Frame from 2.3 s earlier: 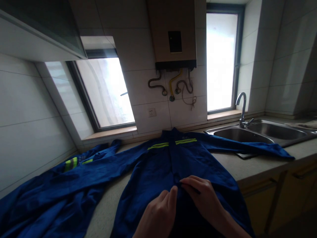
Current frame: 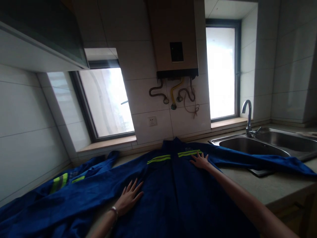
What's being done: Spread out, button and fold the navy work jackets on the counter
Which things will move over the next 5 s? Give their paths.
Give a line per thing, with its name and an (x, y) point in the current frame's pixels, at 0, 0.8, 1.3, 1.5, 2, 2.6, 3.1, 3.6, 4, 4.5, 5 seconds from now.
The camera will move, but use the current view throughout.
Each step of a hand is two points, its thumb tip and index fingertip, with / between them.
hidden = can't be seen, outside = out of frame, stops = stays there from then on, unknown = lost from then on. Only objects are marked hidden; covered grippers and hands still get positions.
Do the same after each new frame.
navy work jacket with yellow stripes: (178, 188) (179, 185) (178, 182) (178, 182) (175, 180) (175, 185) (178, 181) (177, 185) stops
left hand: (142, 192)/(142, 182) (136, 211)/(142, 195) (140, 205)/(144, 197) (147, 192)/(150, 184) (149, 195)/(152, 183) (160, 173)/(155, 166) (168, 163)/(165, 153) (163, 158)/(164, 154) (167, 156)/(168, 158) (166, 158)/(166, 160) (162, 155)/(163, 159)
right hand: (191, 161)/(192, 155) (211, 153)/(213, 148) unknown

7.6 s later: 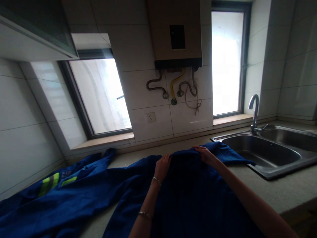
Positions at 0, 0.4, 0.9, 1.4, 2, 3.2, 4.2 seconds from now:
navy work jacket with yellow stripes: (180, 190) (180, 191) (180, 191) (180, 192) (179, 189) (178, 182) hidden
left hand: (171, 158)/(172, 156) (173, 163)/(174, 157) (171, 159)/(169, 155) (169, 165)/(169, 157) (160, 157)/(158, 156) (154, 160)/(154, 157) (136, 168)/(137, 164)
right hand: (196, 150)/(193, 147) (200, 148)/(197, 144) (198, 150)/(194, 143) (196, 153)/(194, 143) (196, 151)/(193, 143) (167, 156)/(169, 152) unknown

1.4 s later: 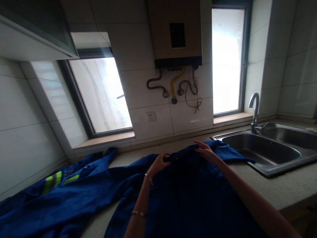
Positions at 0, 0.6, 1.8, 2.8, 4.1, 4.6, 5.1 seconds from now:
navy work jacket with yellow stripes: (180, 190) (180, 187) (179, 180) hidden hidden (178, 194) (179, 196)
left hand: (170, 163)/(170, 155) (160, 156)/(159, 155) (155, 158)/(155, 156) (137, 166)/(137, 163) unknown
right hand: (197, 151)/(194, 141) (196, 150)/(193, 141) (167, 154)/(170, 150) unknown

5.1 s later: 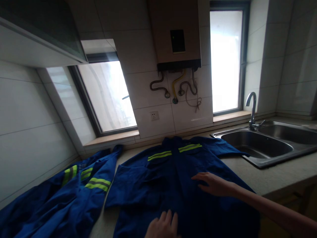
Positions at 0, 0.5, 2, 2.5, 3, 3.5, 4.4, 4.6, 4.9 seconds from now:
left hand: (175, 228)/(179, 217) (158, 208)/(159, 194) (158, 203)/(160, 190) (158, 204)/(160, 191) (157, 200)/(160, 183) (158, 198)/(160, 183) (155, 191)/(161, 186) unknown
right hand: (200, 185)/(191, 179) (163, 181)/(159, 179) (162, 187)/(158, 189) (159, 192)/(161, 193) (159, 193)/(159, 193) (167, 191)/(157, 187) (160, 187)/(159, 185) (161, 193)/(161, 190) (161, 197)/(163, 193)

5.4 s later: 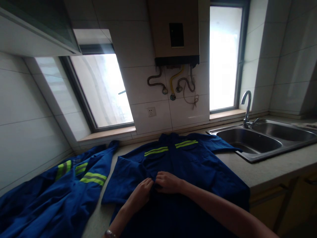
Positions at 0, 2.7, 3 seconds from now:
right hand: (157, 190)/(158, 185) (210, 161)/(199, 162) (205, 167)/(197, 169)

